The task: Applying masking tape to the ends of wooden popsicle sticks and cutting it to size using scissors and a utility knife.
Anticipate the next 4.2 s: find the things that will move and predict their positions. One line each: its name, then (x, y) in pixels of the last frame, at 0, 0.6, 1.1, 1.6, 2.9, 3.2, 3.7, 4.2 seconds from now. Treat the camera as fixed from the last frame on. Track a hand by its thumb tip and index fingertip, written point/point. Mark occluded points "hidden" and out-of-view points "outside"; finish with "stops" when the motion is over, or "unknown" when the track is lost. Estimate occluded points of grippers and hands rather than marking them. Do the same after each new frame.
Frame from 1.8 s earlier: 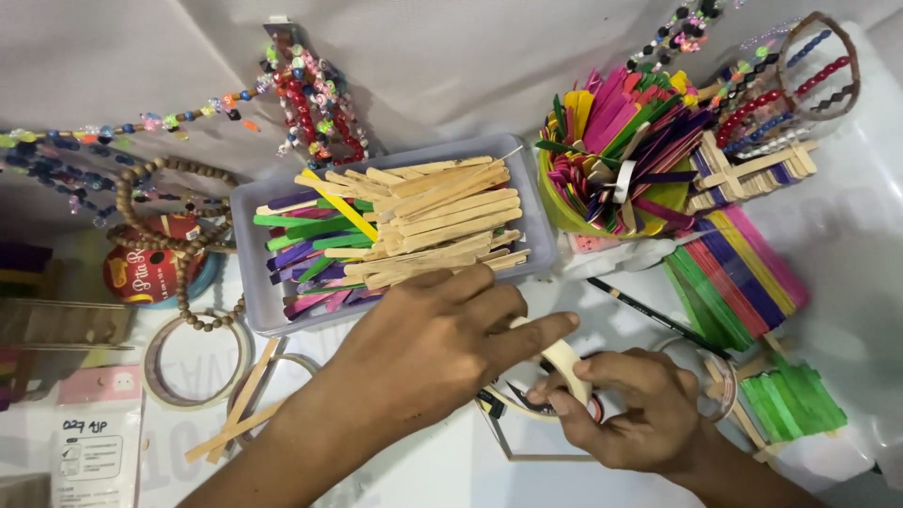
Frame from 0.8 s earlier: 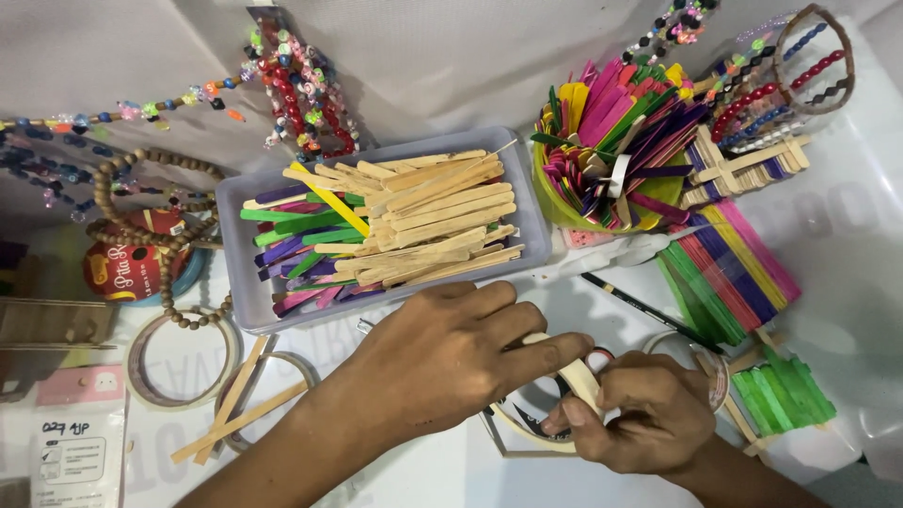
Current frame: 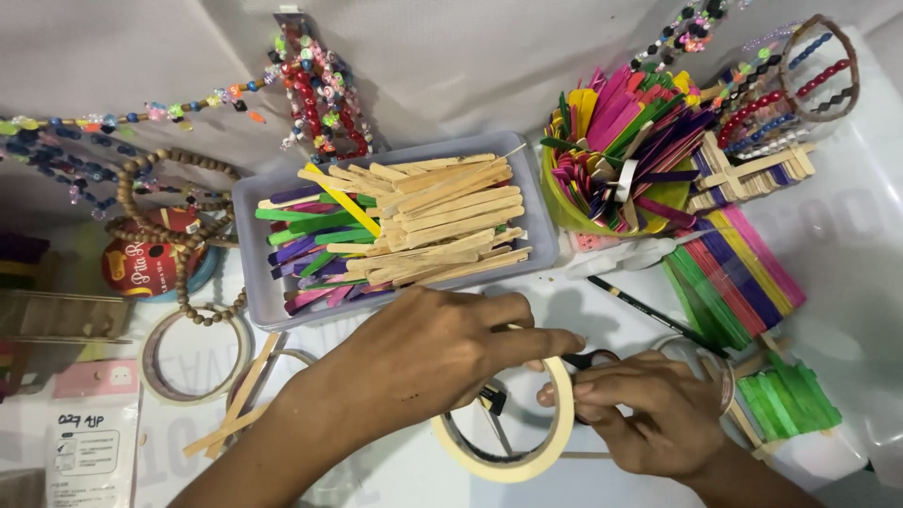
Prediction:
cream masking tape roll: (502, 409) (491, 403) (513, 371) (543, 366) (541, 366) (555, 363) (305, 481) (301, 496)
taped chain of wooden sticks: (514, 450) (514, 450) (514, 450) (514, 450) (514, 450) (514, 450) (477, 389) (521, 445)
left hand: (490, 345)/(572, 336) (521, 344)/(570, 323) (530, 326)/(532, 288) (596, 406)/(549, 372) (565, 406)/(552, 355) (555, 390)/(541, 375) (331, 458)/(355, 447) (493, 487)/(495, 419)
right hand: (579, 401)/(584, 386) (579, 418)/(580, 334) (583, 368)/(588, 359) (632, 393)/(615, 381) (572, 391)/(583, 390) (666, 400)/(671, 405) (464, 425)/(492, 406) (524, 470)/(564, 441)

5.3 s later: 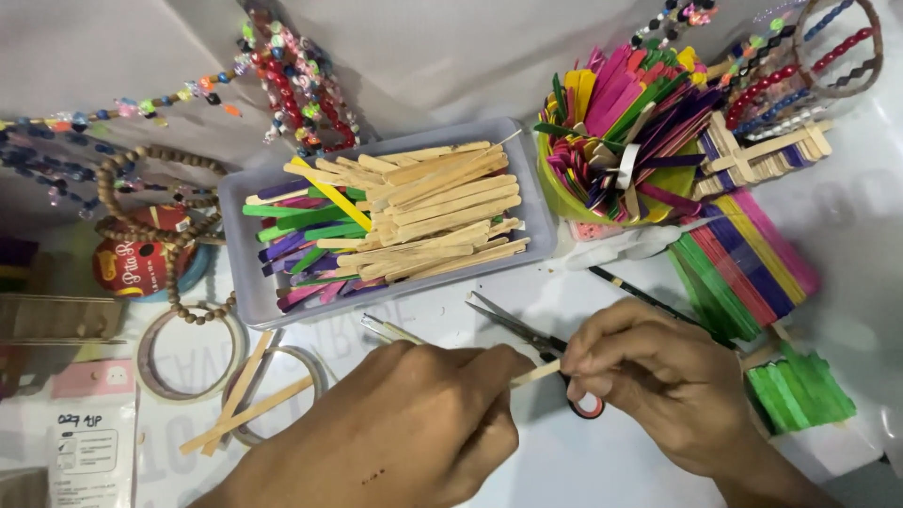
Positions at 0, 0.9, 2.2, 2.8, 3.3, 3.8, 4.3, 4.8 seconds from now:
taped chain of wooden sticks: (531, 377) (539, 400) (516, 391) (480, 365) (479, 308) (507, 376) (518, 398) (520, 404)
plain wooden popsicle stick: hidden hidden hidden hidden (617, 333) (671, 393) (646, 381) (642, 375)
left hand: (497, 412)/(499, 399) (503, 434)/(545, 410) (499, 397)/(504, 393) (481, 389)/(484, 364) (488, 330)/(480, 309) (482, 391)/(517, 382) (490, 408)/(544, 404) (500, 409)/(553, 407)
right hand: (588, 376)/(580, 365) (564, 393)/(563, 379) (492, 418)/(496, 401) (439, 487)/(414, 416) (667, 344)/(662, 356) (683, 392)/(691, 364) (671, 386)/(670, 357) (664, 386)/(666, 353)

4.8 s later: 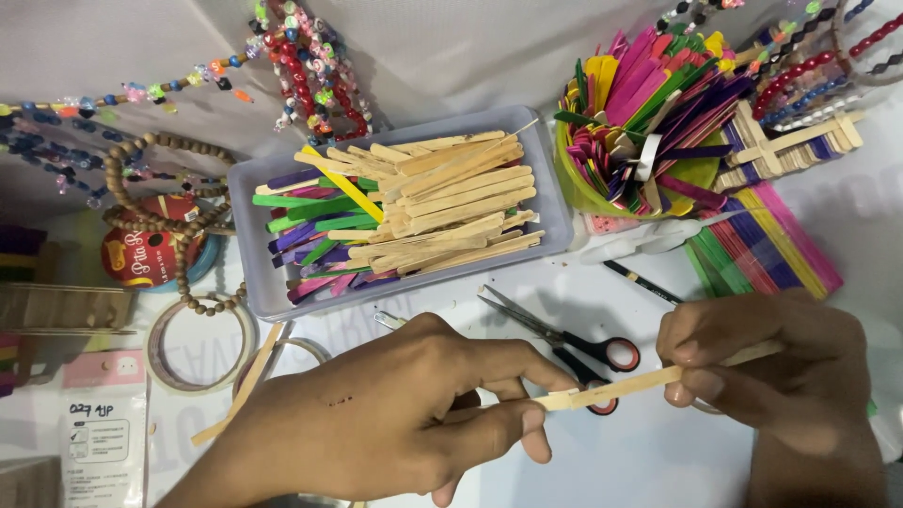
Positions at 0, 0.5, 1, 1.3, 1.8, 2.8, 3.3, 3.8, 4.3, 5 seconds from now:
taped chain of wooden sticks: (543, 404) (542, 395) (532, 377) (527, 372) (570, 383) (598, 332) (604, 332) (619, 338) (615, 337) (598, 311)
plain wooden popsicle stick: (670, 375) (666, 369) (651, 360) (640, 357) (709, 403) (705, 420) (693, 421) (720, 424) (693, 425) (696, 397)
left hand: (523, 408)/(577, 406) (519, 403)/(578, 409) (516, 392)/(565, 384) (546, 387)/(557, 381) (579, 389)/(583, 384) (572, 366)/(587, 319) (568, 363)/(594, 318) (603, 376)/(610, 328) (598, 369)/(607, 319) (570, 346)/(597, 287)
right hand: (689, 385)/(692, 351) (679, 381)/(688, 348) (666, 365)/(681, 336) (653, 361)/(672, 332) (627, 418)/(632, 355) (610, 346)/(620, 324) (614, 343)/(623, 327) (623, 345)/(634, 338) (618, 360)/(629, 335) (621, 345)/(657, 307)

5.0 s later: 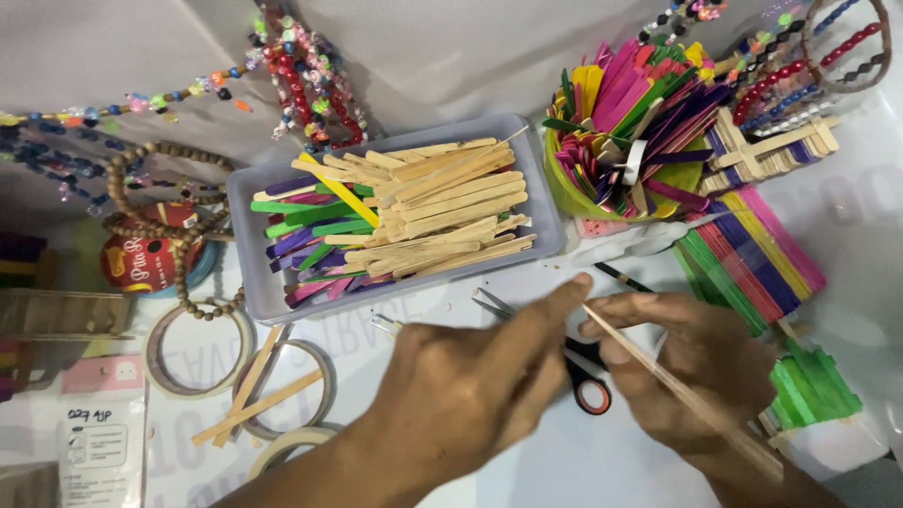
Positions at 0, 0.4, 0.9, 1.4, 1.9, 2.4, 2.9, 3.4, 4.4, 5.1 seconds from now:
cream masking tape roll: (301, 466) (301, 466) (301, 466) (301, 466) (301, 466) (301, 466) (301, 466) (301, 466) (300, 489) (498, 394)
black and red scissors: (559, 347) (559, 347) (559, 347) (559, 347) (551, 339) (565, 329) (569, 332) (568, 332) (568, 329) (579, 332)
yellow utility knife: (391, 326) (391, 326) (391, 326) (391, 326) (471, 376) (531, 338) (539, 346) (536, 340) (533, 340) (560, 342)
taped chain of wooden sticks: (584, 306) (497, 312) (483, 358) (470, 373) (395, 405) (424, 346) (398, 376) stops
plain wooden popsicle stick: (680, 389) (623, 334) (600, 314) (595, 263) (498, 343) (485, 353) (481, 327) stops
left hand: (556, 339)/(580, 281) (513, 273)/(518, 215) (493, 258)/(490, 208) (493, 265)/(482, 237) (435, 324)/(419, 315) (410, 349)/(408, 343) (310, 366)/(309, 356) (295, 406)/(282, 387) (296, 468)/(317, 438) (432, 318)/(495, 296)
right hand: (607, 339)/(641, 302) (494, 449)/(475, 348) (515, 421)/(502, 399) (522, 403)/(517, 384) (466, 413)/(469, 373) (565, 380)/(580, 357) (609, 371)/(628, 362) (595, 381)/(616, 373) (575, 394)/(599, 382) (537, 405)/(547, 377)

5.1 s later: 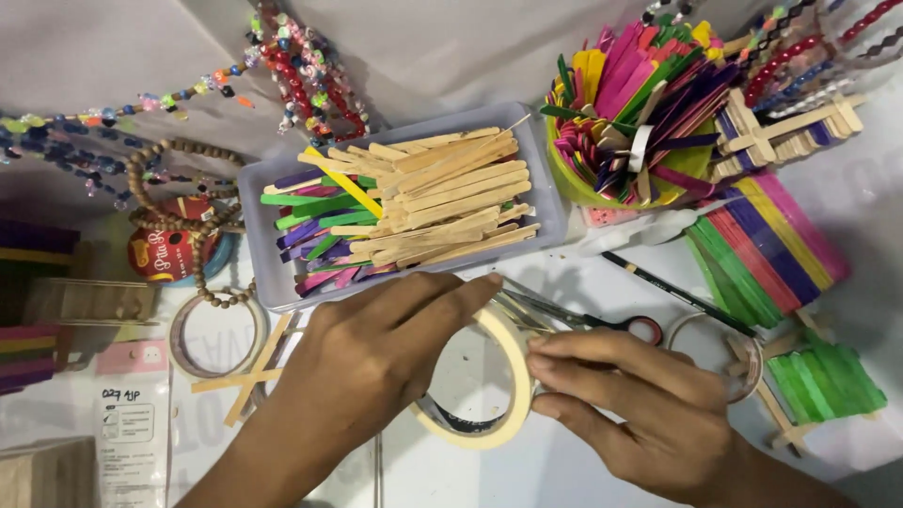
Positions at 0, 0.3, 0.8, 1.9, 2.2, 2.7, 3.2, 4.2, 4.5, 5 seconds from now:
cream masking tape roll: (470, 374) (473, 381) (484, 376) (501, 362) (489, 371) (386, 414) (231, 459) (238, 450) stops
taped chain of wooden sticks: (380, 459) (380, 459) (380, 459) (380, 459) (380, 459) (380, 459) (380, 459) (452, 362) stops
plain wooden popsicle stick: (487, 318) (487, 318) (487, 318) (487, 318) (487, 318) (487, 318) (487, 318) (436, 302) (438, 312) (440, 315)
left hand: (430, 307)/(490, 285) (464, 317)/(503, 274) (469, 335)/(490, 277) (541, 407)/(522, 389) (528, 404)/(507, 401) (333, 438)/(365, 438) (272, 507)/(266, 467) (491, 407)/(523, 382) (488, 418)/(519, 397) (482, 423)/(514, 400)
right hand: (533, 392)/(542, 365) (565, 398)/(554, 383) (544, 469)/(607, 428) (546, 405)/(541, 378) (546, 398)/(547, 390) (729, 375)/(744, 379) (625, 398)/(631, 367) (618, 383)/(619, 372) (591, 384)/(582, 389) (577, 369)/(571, 361)

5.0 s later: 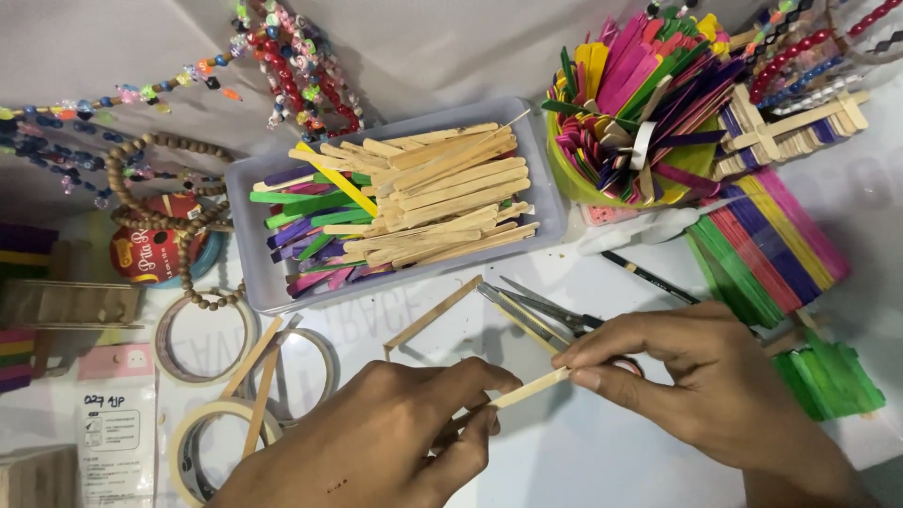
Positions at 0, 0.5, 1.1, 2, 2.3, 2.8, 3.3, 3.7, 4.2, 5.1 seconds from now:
taped chain of wooden sticks: (451, 367) (451, 364) (451, 364) (401, 388) (400, 455) (415, 456) (498, 411) (598, 298) (607, 405) (559, 388)
plain wooden popsicle stick: (433, 313) (433, 312) (433, 312) (428, 311) (392, 340) (384, 347) (402, 309) (590, 283) hidden hidden
tan wooden popsicle stick: (251, 358) (251, 358) (251, 358) (251, 358) (251, 358) (240, 365) (398, 383) (376, 457) hidden (350, 349)
left hand: (478, 426)/(510, 401) (477, 430)/(512, 405) (482, 431)/(511, 409) (491, 458)/(494, 455) (300, 400)/(302, 372) (257, 351)/(240, 348) (422, 391)/(424, 367) (436, 406)/(427, 380) (390, 386)/(378, 348) (379, 351)/(404, 313)
right hand: (575, 369)/(569, 360) (572, 384)/(564, 364) (562, 393)/(564, 368) (534, 472)/(552, 458) outside/(561, 499) outside (656, 507)/(620, 490) (783, 489)/outside outside/(539, 505) (539, 392)/(532, 350)

